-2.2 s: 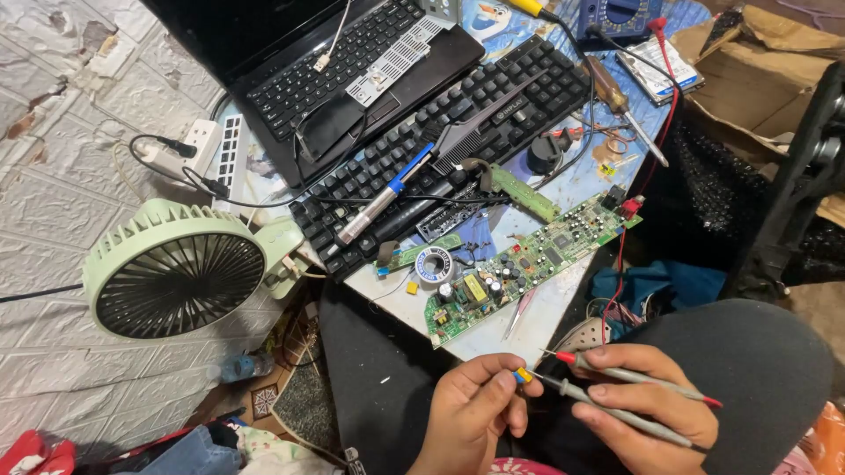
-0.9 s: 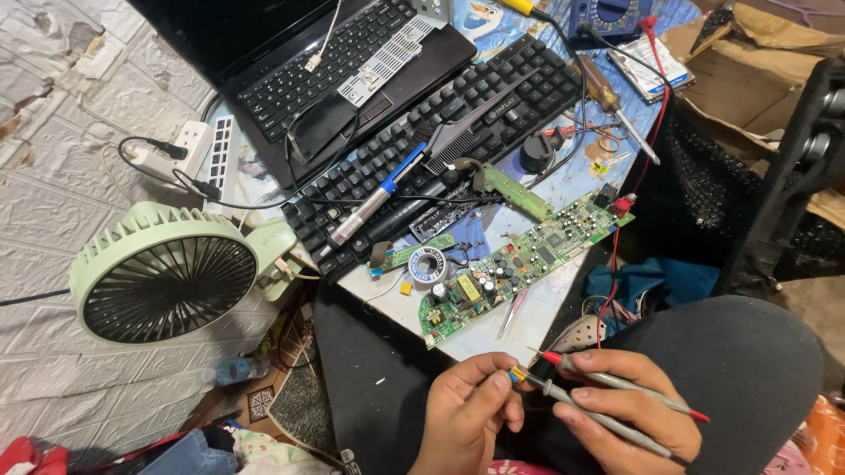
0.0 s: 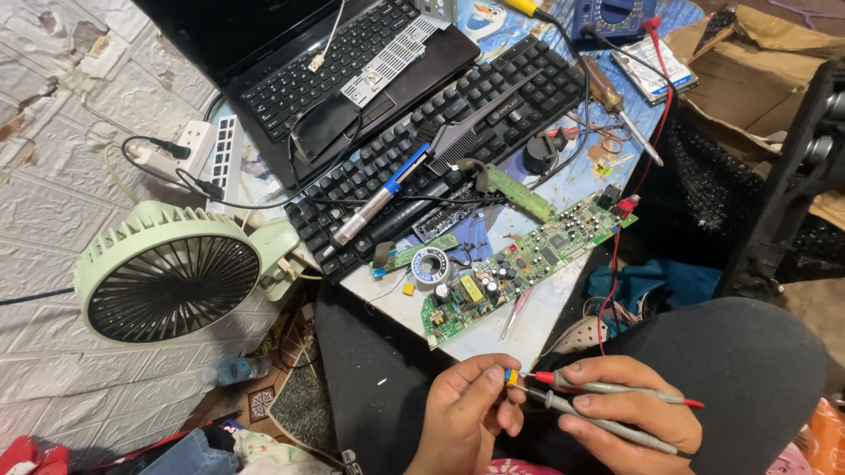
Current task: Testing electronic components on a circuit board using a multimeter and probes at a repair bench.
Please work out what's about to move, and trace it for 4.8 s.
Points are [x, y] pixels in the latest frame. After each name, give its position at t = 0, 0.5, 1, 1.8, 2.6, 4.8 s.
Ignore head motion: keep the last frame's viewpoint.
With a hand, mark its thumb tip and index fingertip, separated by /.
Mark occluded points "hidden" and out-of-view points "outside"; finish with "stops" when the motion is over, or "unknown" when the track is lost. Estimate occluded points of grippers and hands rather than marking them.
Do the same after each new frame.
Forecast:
small yellow and blue component: [511, 377] [511, 378] [492, 332] hidden hidden hidden
pair of grey multimeter probes: [613, 408] [613, 410] [693, 344] [675, 328] [670, 307] hidden
blue analog multimeter: [614, 13] [614, 13] [614, 13] outside outside outside
left hand: [501, 366]/[522, 364] [502, 366]/[522, 364] [479, 311]/[495, 312] [620, 14]/outside [627, 2]/outside outside
right hand: [563, 416]/[563, 414] [558, 416]/[568, 419] [661, 360]/[670, 343] [682, 344]/[680, 314] [678, 314]/[671, 300] unknown

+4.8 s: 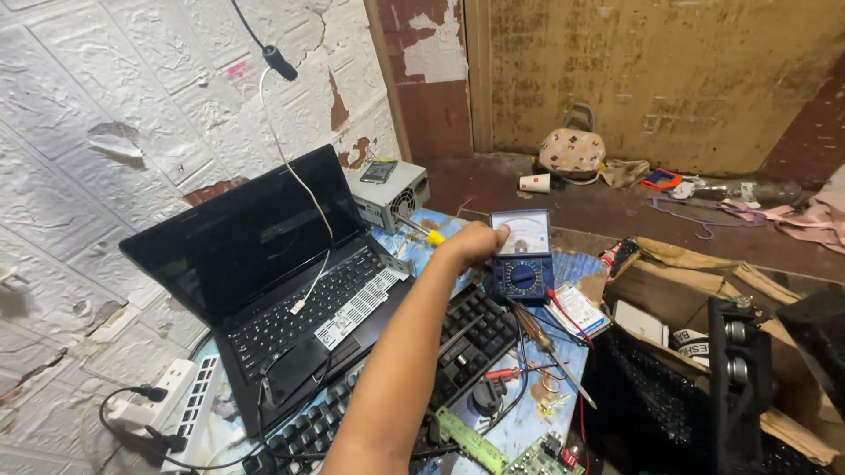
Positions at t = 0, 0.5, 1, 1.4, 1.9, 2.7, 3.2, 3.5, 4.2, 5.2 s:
blue analog multimeter: [522, 256] [521, 254] [519, 261] [507, 275] stops
left hand: [509, 229]/[497, 245] [511, 231]/[493, 237] [472, 277]/[500, 263] outside outside outside outside outside outside outside

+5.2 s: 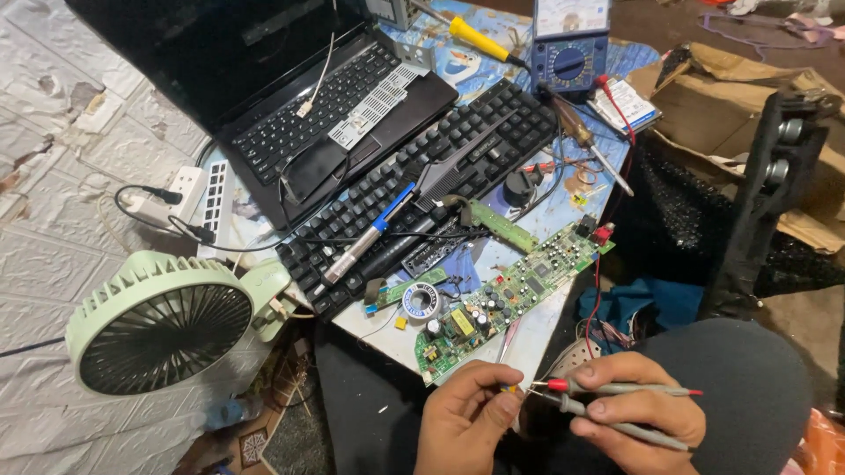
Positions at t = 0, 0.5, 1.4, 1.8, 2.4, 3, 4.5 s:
left hand: [515, 389]/[521, 376] [515, 388]/[514, 371] [512, 389]/[514, 365] [512, 386]/[515, 364] [509, 385]/[515, 364] [520, 392]/[511, 370] [523, 392]/[501, 382]
right hand: [577, 425]/[591, 411] [564, 427]/[570, 421] [558, 427]/[565, 418] [560, 423]/[567, 422] [562, 423]/[571, 398] [573, 421]/[577, 416] [558, 428]/[569, 406]

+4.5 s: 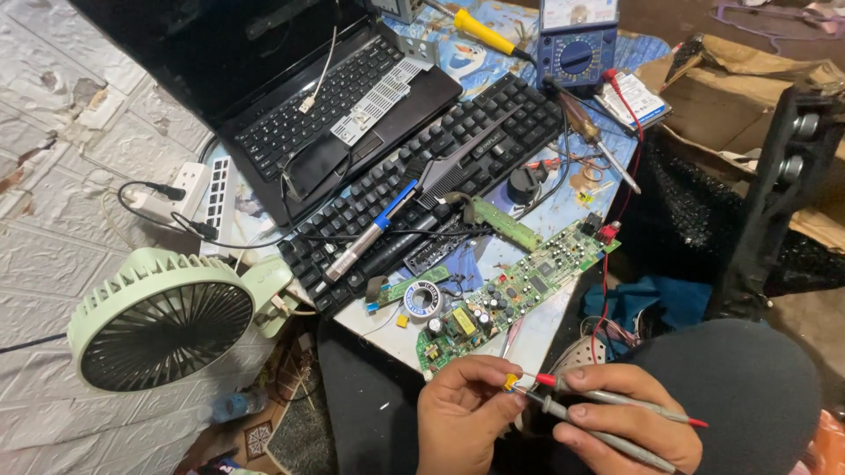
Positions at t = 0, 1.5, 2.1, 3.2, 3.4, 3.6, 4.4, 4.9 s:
left hand: [523, 391]/[502, 380] [523, 397]/[500, 383] [524, 392]/[501, 381] [511, 381]/[518, 363] [511, 381]/[518, 364] [511, 381]/[519, 366] [526, 397]/[509, 379] [527, 395]/[508, 380]

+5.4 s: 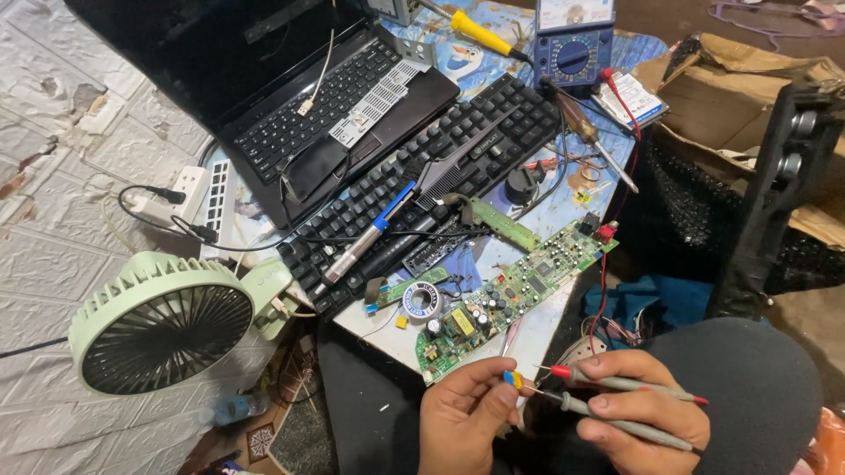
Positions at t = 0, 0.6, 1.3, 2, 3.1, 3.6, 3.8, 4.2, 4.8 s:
pair of grey multimeter probes: [621, 402] [612, 406] [612, 407] [616, 405] [616, 409] [618, 419] stops
left hand: [515, 382]/[515, 363] [506, 379]/[516, 362] [504, 380]/[516, 361] [507, 380]/[510, 357] [509, 382]/[515, 360] [522, 390]/[512, 373] [520, 389]/[504, 378] stops
right hand: [589, 424]/[591, 422] [571, 422]/[578, 403] [570, 425]/[581, 398] [576, 427]/[579, 420] [575, 429]/[578, 418] [577, 435]/[586, 408] [568, 437]/[580, 409] stops

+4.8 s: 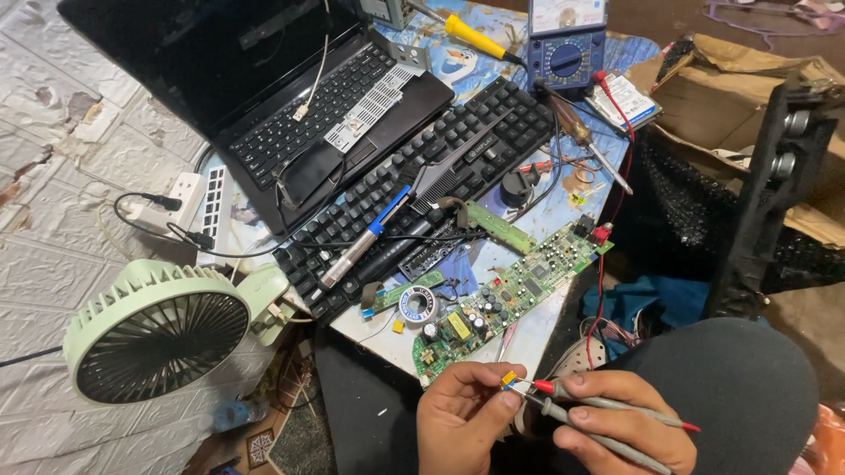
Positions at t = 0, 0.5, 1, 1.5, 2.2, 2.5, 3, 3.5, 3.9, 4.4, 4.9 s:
small yellow and blue component: [508, 380] [510, 380] [512, 378] [511, 381] [510, 377] [511, 377] [511, 377] [514, 379] [511, 380] [511, 387] [511, 398]
left hand: [516, 394]/[499, 381] [517, 394]/[500, 383] [512, 390]/[504, 378] [502, 381]/[502, 377] [508, 383]/[501, 379] [516, 390]/[501, 383] [516, 389]/[501, 382] [516, 389]/[502, 382] [503, 382]/[500, 369] [499, 379]/[514, 369] [499, 386]/[519, 382]
right hand: [559, 440]/[573, 407] [562, 436]/[577, 407] [562, 427]/[575, 403] [574, 421]/[580, 408] [573, 429]/[571, 417] [569, 435]/[569, 418] [566, 433]/[573, 411] [564, 433]/[581, 403] [581, 434]/[580, 424] [581, 432]/[586, 422] [579, 429]/[585, 401]

